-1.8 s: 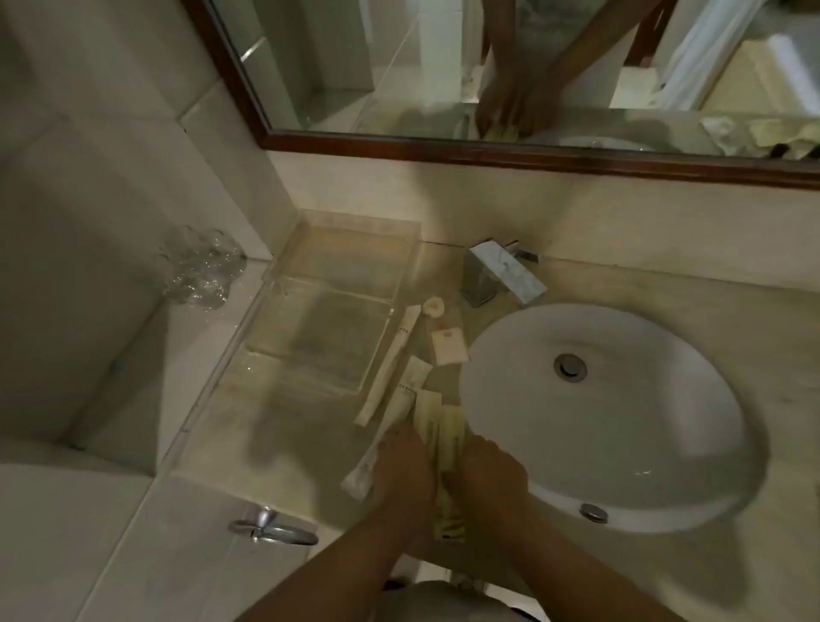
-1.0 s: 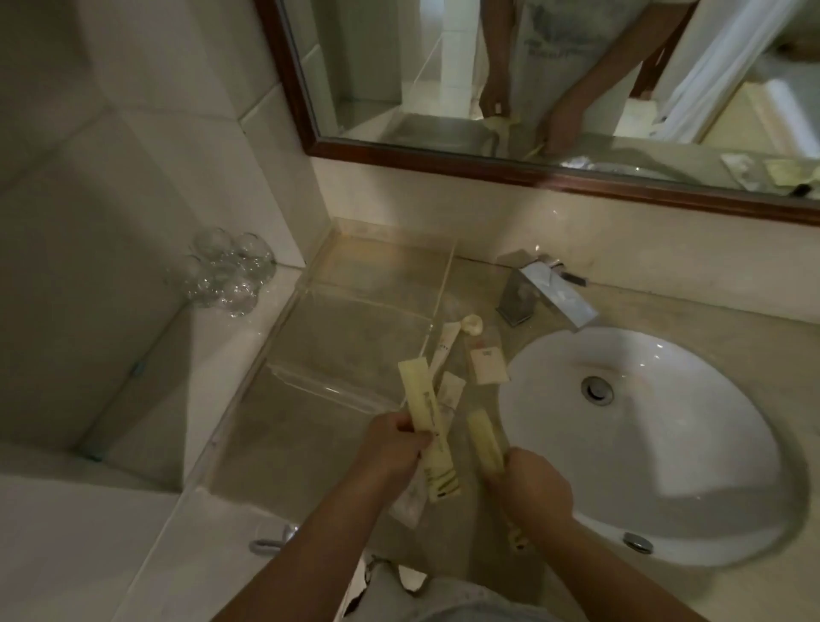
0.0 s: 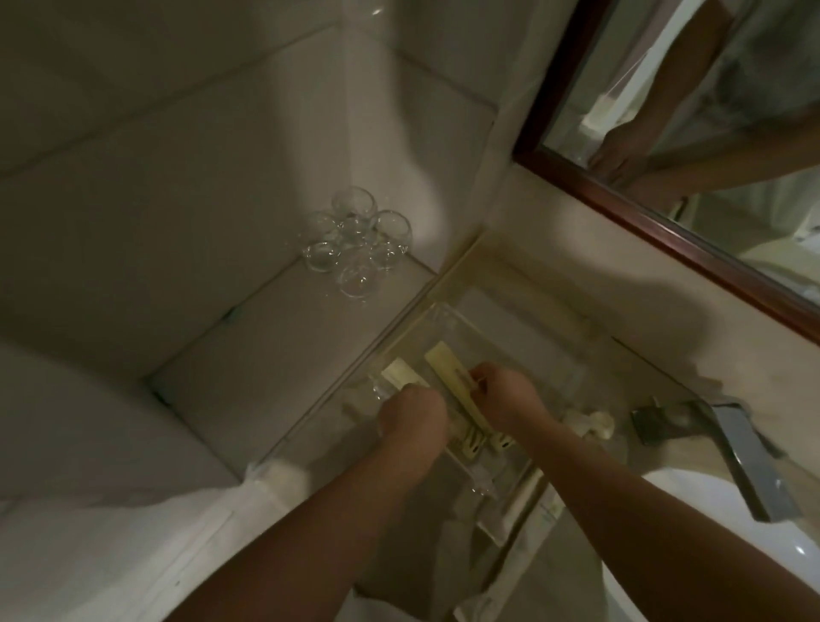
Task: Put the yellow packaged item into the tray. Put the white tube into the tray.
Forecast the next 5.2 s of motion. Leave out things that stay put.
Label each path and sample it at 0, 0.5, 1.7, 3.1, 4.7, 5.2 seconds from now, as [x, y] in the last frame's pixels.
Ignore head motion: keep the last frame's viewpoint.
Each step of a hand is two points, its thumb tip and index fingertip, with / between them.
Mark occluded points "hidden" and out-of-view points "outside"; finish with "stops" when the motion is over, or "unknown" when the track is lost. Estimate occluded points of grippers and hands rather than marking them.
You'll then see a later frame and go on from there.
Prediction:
long yellow packet: [465, 391] [447, 385] stops
long white packet: [525, 494] [525, 494] [560, 467] [556, 506] hidden hidden
long white packet: [523, 551] [523, 551] [523, 551] [555, 567] [515, 370] [474, 355]
left hand: [423, 408]/[421, 400] [440, 420]/[429, 406] [540, 508]/[533, 498] [545, 569]/[537, 552] unknown
right hand: [476, 392]/[467, 379] [457, 391]/[454, 374] [604, 511]/[606, 503] [566, 529]/[554, 521] [534, 377]/[523, 366] [500, 363]/[485, 356]

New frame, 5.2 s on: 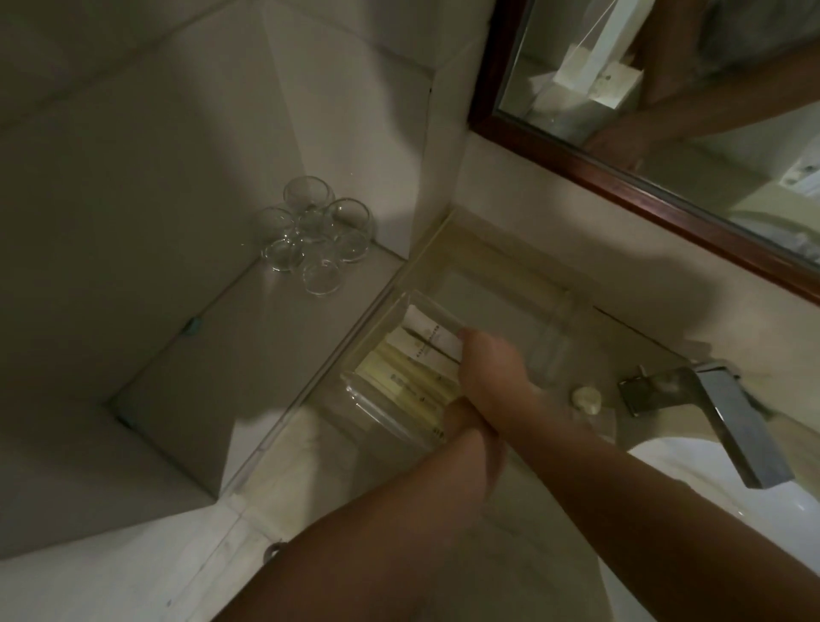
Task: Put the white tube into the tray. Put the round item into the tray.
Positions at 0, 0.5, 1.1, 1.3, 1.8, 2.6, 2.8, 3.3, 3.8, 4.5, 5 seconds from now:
long white packet: [448, 342] [458, 351] [465, 349] stops
small round soap: [586, 400] [586, 400] [586, 400] [586, 400] [586, 399] [494, 433] [490, 432] [481, 448] stops
small clear packet with cream card: [599, 457] [599, 457] [599, 457] [599, 457] [599, 457] [599, 457] [599, 457] [594, 451] [584, 424] [395, 374] [392, 373]
right hand: [474, 350]/[461, 342] [505, 387]/[504, 370] [502, 400]/[514, 407] [502, 404]/[512, 406] [582, 404]/[603, 390] [489, 436]/[500, 424] [505, 439]/[507, 431] [603, 466]/[633, 452] [597, 443]/[593, 450] [422, 374]/[413, 362] [411, 376]/[415, 362]

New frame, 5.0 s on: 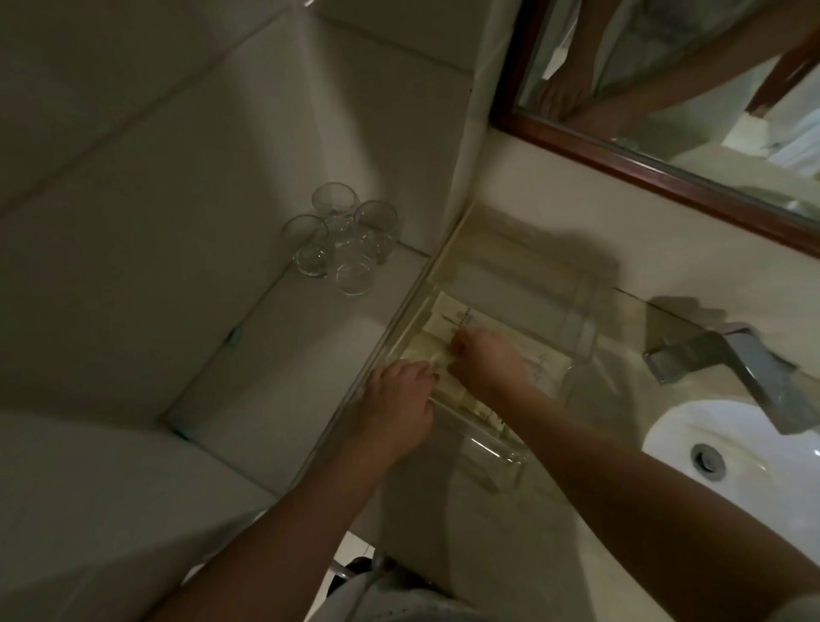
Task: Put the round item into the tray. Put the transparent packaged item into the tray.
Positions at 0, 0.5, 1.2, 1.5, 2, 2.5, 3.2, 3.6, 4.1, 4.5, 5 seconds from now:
small clear packet with cream card: [433, 364] [453, 380] stops
small round soap: hidden hidden outside outside outside outside outside outside outside outside [622, 480]
razor in transparent packet: hidden hidden outside outside outside outside outside outside outside outside [551, 533]
left hand: [428, 399]/[436, 372] [450, 403]/[459, 380] outside outside outside outside outside outside outside outside [541, 507]/[535, 514]
right hand: [453, 365]/[455, 351] [549, 402]/[550, 394] outside outside outside outside outside outside outside outside [619, 492]/[613, 470]

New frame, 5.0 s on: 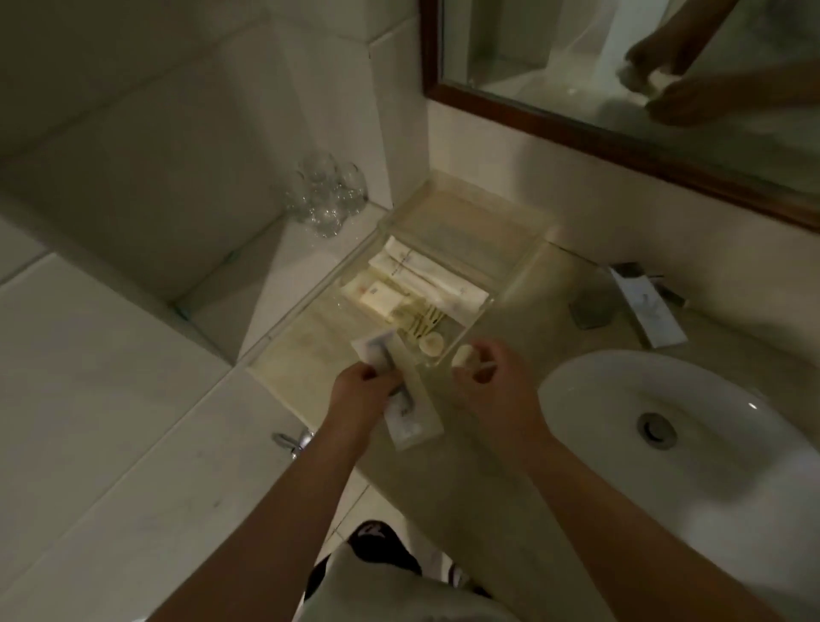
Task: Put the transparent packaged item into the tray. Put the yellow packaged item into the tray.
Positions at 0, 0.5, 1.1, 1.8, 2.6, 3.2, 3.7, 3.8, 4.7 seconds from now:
small round soap: [465, 358] [450, 318] [450, 323] stops
razor in transparent packet: [397, 389] [368, 283] [366, 271] [395, 255] [388, 230] [382, 238] [381, 244] [382, 246] hidden
left hand: [400, 375]/[396, 381] [388, 283]/[384, 293] [387, 281]/[381, 281] [396, 269]/[393, 268] [386, 263]/[384, 237] [387, 277]/[400, 252] [381, 286]/[396, 259] [380, 285]/[394, 260] outside
right hand: [454, 361]/[462, 351] [437, 320]/[456, 300] [434, 323]/[453, 305] [442, 289]/[453, 288] [433, 270]/[438, 278] [405, 293]/[424, 267] [410, 295]/[426, 263] [418, 299]/[436, 268] outside

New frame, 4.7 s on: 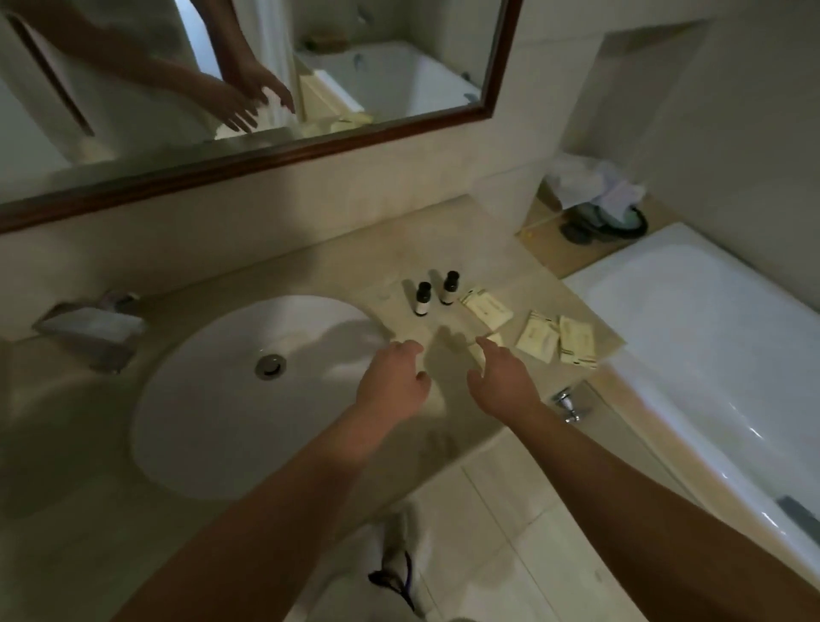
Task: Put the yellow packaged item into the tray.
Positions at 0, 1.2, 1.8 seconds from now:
yellow striped sachet: [487, 348] [458, 358] outside
yellow striped sachet: [539, 336] [508, 317] outside
left hand: [423, 371]/[417, 346] [435, 362]/[431, 359] outside
right hand: [471, 375]/[479, 341] [493, 316]/[493, 313] [118, 566]/[121, 551]

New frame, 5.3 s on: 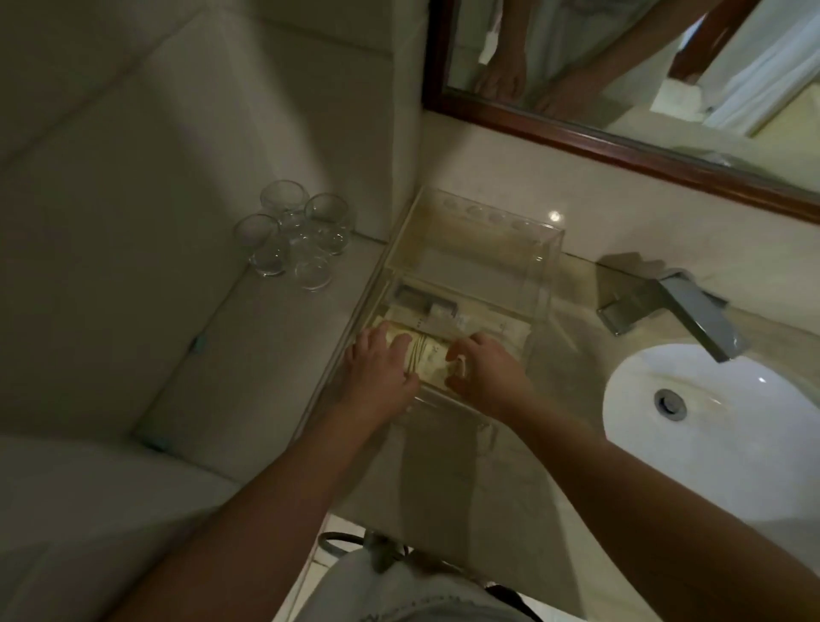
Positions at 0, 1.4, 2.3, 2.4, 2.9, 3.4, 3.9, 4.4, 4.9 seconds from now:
yellow striped sachet: [405, 350] hidden hidden hidden [379, 333] [379, 333] [379, 333] [379, 333] hidden
yellow striped sachet: [439, 363] hidden hidden hidden [474, 385] [474, 385] hidden hidden hidden
yellow striped sachet: hidden outside outside outside outside [547, 532] [457, 372] [437, 356] [415, 348]
yellow striped sachet: hidden outside outside outside outside [643, 526] [501, 401] [487, 360] [453, 363]
left hand: [414, 373]/[405, 337] outside outside outside outside [520, 556]/[557, 549] [418, 372]/[431, 342] [427, 357]/[428, 326] [421, 372]/[426, 327]
right hand: [446, 379]/[448, 357] outside outside outside outside [642, 532]/[644, 517] [518, 408]/[507, 388] [511, 369]/[510, 367] [470, 389]/[465, 369]

